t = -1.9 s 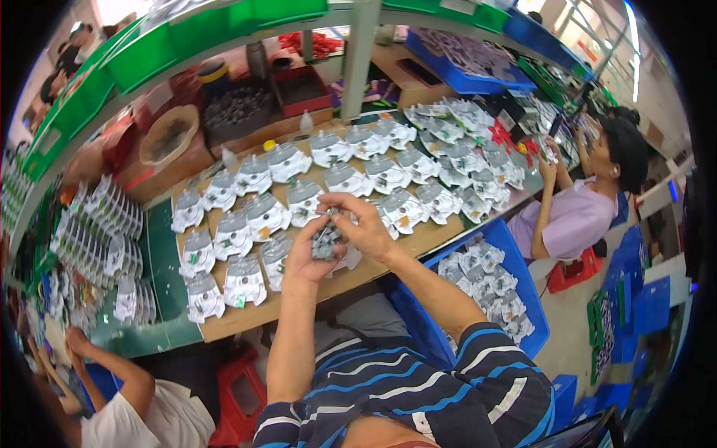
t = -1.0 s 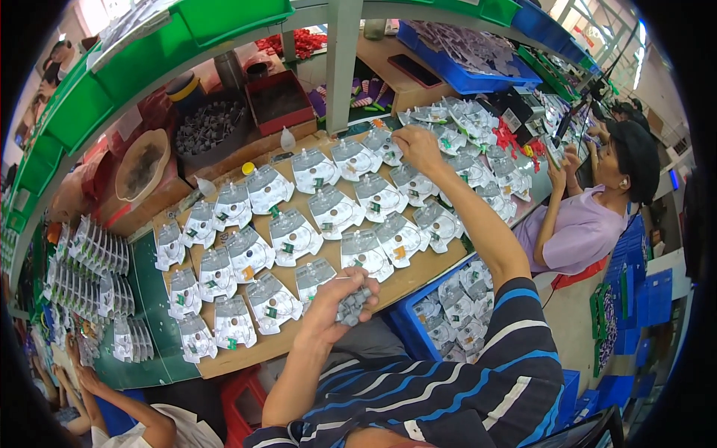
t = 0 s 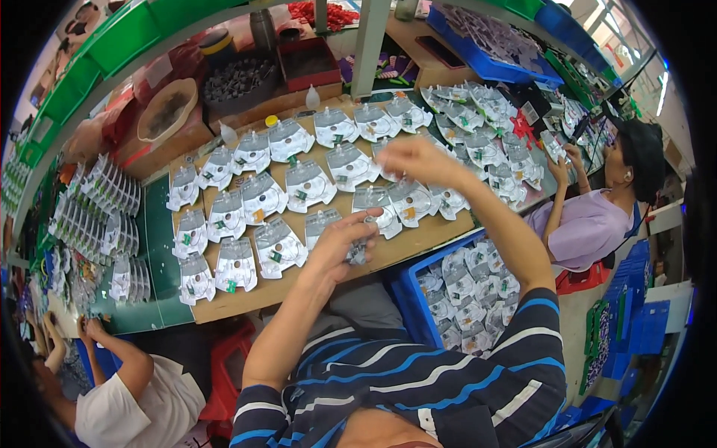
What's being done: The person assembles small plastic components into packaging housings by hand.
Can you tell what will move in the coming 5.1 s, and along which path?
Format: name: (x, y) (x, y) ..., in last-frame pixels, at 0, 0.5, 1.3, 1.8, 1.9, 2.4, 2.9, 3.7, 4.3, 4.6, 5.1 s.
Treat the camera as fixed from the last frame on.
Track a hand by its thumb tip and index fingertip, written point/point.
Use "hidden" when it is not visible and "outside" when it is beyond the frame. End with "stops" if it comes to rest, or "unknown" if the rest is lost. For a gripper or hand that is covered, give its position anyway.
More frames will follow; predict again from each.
handful of small grey plastic parts with metal pins: (357, 251) (381, 246) (373, 247) (360, 247) (356, 246) (346, 227) (334, 218) (342, 212) (387, 261) (385, 269) (387, 268)
left hand: (375, 226)/(381, 215) (397, 225)/(399, 214) (375, 216)/(393, 219) (357, 216)/(378, 219) (352, 216)/(372, 218) (327, 197)/(347, 195) (321, 199)/(333, 197) (331, 194)/(341, 187) (392, 239)/(406, 235) (393, 240)/(407, 242) (389, 238)/(401, 244)
right hand: (383, 164)/(383, 163) (406, 207)/(411, 203) (438, 151)/(440, 149) (412, 112)/(419, 114) (414, 114)/(420, 116) (388, 124)/(390, 116) (356, 251)/(352, 236) (371, 246)/(369, 239) (454, 197)/(456, 196) (456, 199)/(455, 198) (411, 243)/(409, 234)

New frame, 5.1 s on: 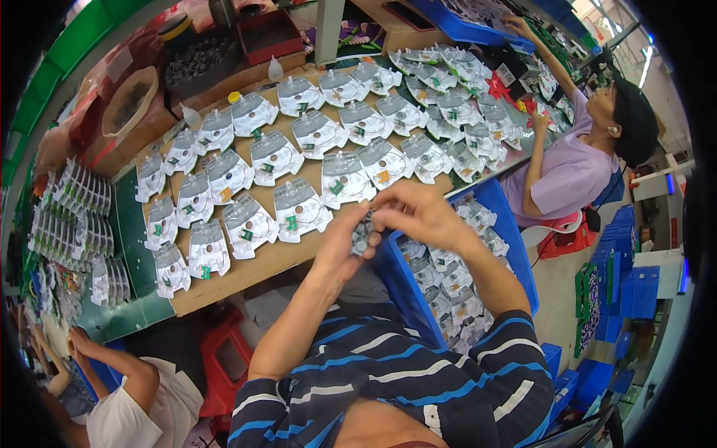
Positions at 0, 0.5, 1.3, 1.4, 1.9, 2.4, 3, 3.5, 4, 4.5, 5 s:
handful of small grey plastic parts with metal pins: (362, 235) (359, 250) (350, 225) (345, 223) (339, 233) (324, 223) (326, 214) (318, 223) (318, 234) (305, 211) (298, 226)
left hand: (361, 203)/(375, 209) (373, 222)/(379, 212) (366, 222)/(357, 194) (364, 216)/(360, 196) (346, 204)/(360, 201) (314, 191)/(338, 190) (327, 186)/(337, 180) (322, 190)/(333, 194) (320, 200)/(330, 198) (317, 194)/(322, 189) (294, 194)/(314, 186)
right hand: (385, 206)/(383, 197) (396, 164)/(398, 162) (356, 204)/(353, 207) (362, 172)/(359, 173) (374, 130)/(376, 127) (348, 186)/(345, 180) (363, 87)/(363, 85) (348, 88)/(350, 83) (299, 208)/(295, 200) (304, 110)/(310, 108) (302, 91)/(315, 88)

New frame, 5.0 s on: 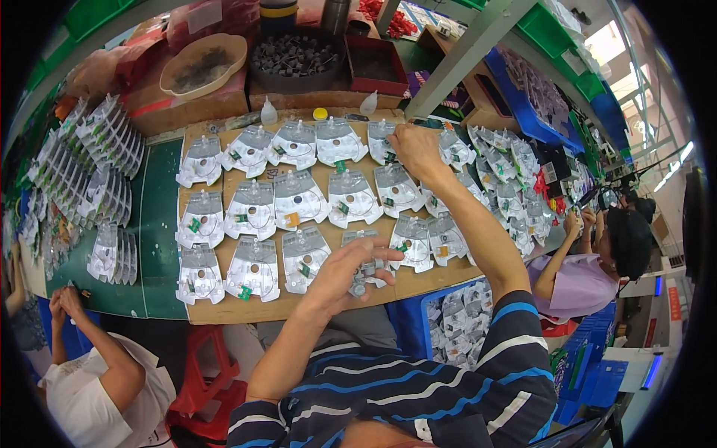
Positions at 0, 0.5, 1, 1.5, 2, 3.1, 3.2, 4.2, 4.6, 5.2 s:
handful of small grey plastic parts with metal pins: (363, 276) (360, 273) (375, 285) (382, 292) (379, 286) (392, 296) (391, 296) (383, 305) (365, 305) (345, 317)
left hand: (372, 246)/(387, 242) (361, 242)/(382, 237) (386, 256)/(393, 248) (394, 272)/(399, 259) (395, 285)/(372, 240) (396, 300)/(397, 288) (394, 301)/(395, 290) (388, 308)/(391, 294) (372, 310)/(377, 295) (348, 300)/(357, 291)
right hand: (390, 136)/(401, 138) (381, 189)/(380, 179) (413, 218)/(417, 216) (405, 188)/(409, 186) (396, 272)/(394, 266) (421, 260)/(416, 252) (421, 260)/(416, 251) (396, 290)/(395, 283) (379, 289)/(383, 292) (370, 267)/(375, 263)

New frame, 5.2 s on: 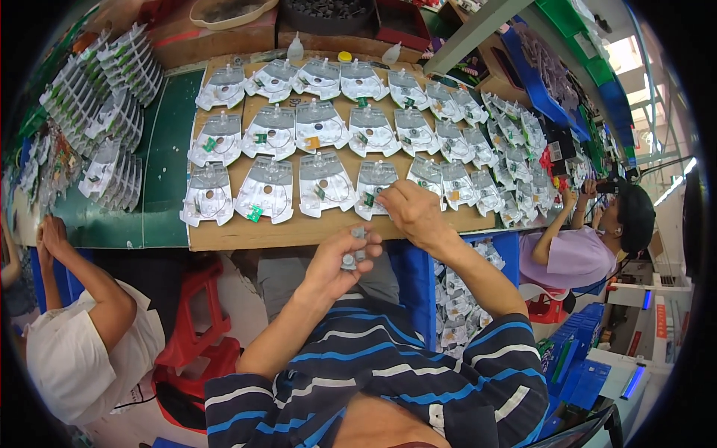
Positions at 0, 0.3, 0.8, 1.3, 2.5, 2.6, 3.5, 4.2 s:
handful of small grey plastic parts with metal pins: (354, 251) (351, 260) (356, 243) (351, 233) (336, 203) (333, 203) (325, 207) (321, 211)
left hand: (359, 231)/(368, 226) (359, 223)/(375, 225) (356, 200)/(376, 199) (358, 208)/(368, 196) (333, 183)/(343, 173) (331, 182)/(341, 173) (326, 179)/(328, 168) (337, 209)/(340, 185)
right hand: (384, 200)/(389, 196) (384, 194)/(388, 186) (392, 189)/(389, 192) (379, 134)/(383, 132) (368, 79)/(375, 80) (367, 79)/(376, 80) (344, 139)/(349, 135) (328, 73)/(331, 74)

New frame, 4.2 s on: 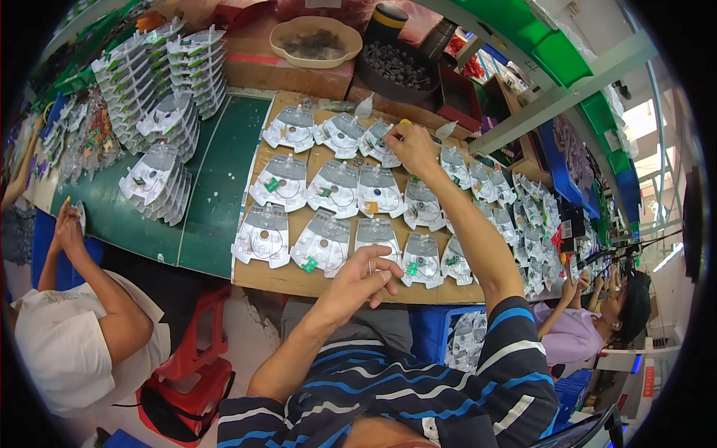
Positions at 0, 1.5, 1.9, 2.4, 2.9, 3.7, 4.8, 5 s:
handful of small grey plastic parts with metal pins: hidden hidden hidden hidden hidden (415, 62) (376, 269) (372, 278)
left hand: (388, 274)/(391, 251) (386, 309)/(382, 284) (387, 313)/(388, 289) (393, 305)/(399, 281) (390, 299)/(398, 280) (397, 277)/(403, 263) (377, 247)/(387, 247) (387, 266)/(386, 260)
right hand: (391, 138)/(391, 139) (383, 192)/(386, 191) (395, 163)/(393, 149) (373, 85)/(383, 70) (377, 74)/(381, 79) (408, 44)/(407, 58) (400, 252)/(387, 241) (395, 282)/(384, 261)

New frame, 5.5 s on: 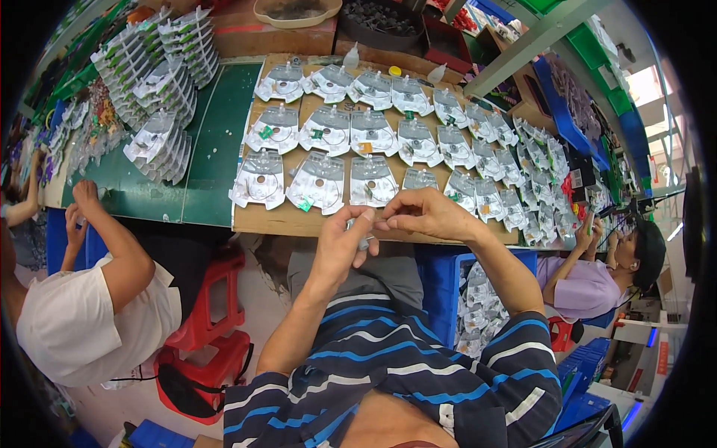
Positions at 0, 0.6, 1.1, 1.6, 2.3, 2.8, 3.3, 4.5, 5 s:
handful of small grey plastic parts with metal pins: (361, 235) hidden hidden (332, 243) (310, 245) (335, 237) (325, 244) (312, 244) (322, 230)
left hand: (371, 212)/(375, 213) (373, 212)/(364, 185) (372, 213)/(359, 198) (343, 225)/(346, 218) (304, 219)/(321, 213) (347, 236)/(349, 223) (326, 232)/(337, 221) (303, 226)/(322, 204) (323, 213)/(335, 195)
right hand: (393, 226)/(386, 218) (385, 182)/(388, 175) (379, 193)/(381, 190) (364, 179)/(365, 164) (291, 179)/(291, 168) (344, 219)/(348, 219) (331, 184)/(341, 185) (334, 226)/(332, 232) (357, 140)/(358, 137)

